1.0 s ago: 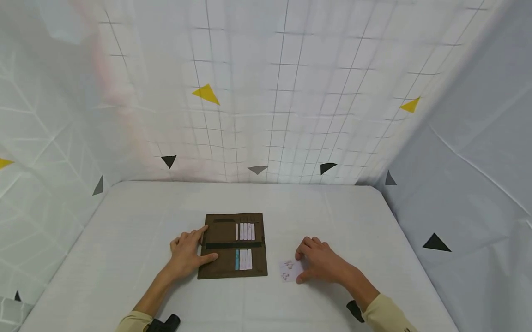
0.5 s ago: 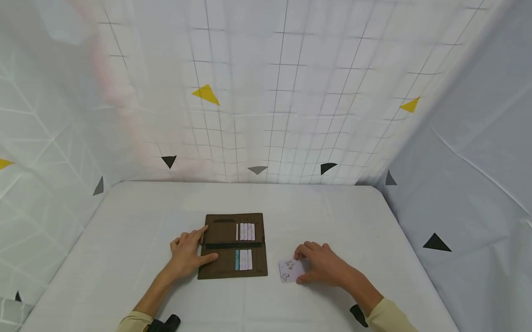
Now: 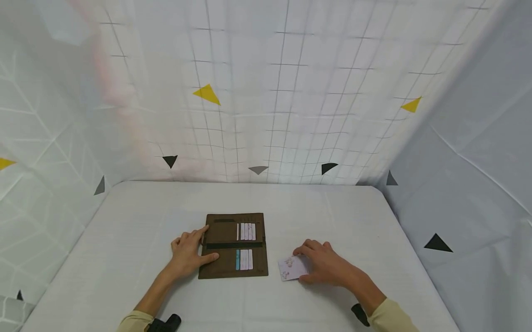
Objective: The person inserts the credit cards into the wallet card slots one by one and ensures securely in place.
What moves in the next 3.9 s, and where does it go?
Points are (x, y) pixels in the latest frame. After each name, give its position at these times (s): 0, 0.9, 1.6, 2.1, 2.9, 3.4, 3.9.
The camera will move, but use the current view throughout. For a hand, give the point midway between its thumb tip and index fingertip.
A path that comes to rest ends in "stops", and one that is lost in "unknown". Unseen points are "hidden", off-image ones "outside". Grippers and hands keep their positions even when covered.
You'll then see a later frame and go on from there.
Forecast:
pale lilac patterned card: (292, 268) (267, 257) (263, 261) (264, 261) (260, 261) (254, 261) (254, 261)
right hand: (303, 269) (277, 259) (267, 262) (277, 263) (272, 261) (260, 261) (260, 261)

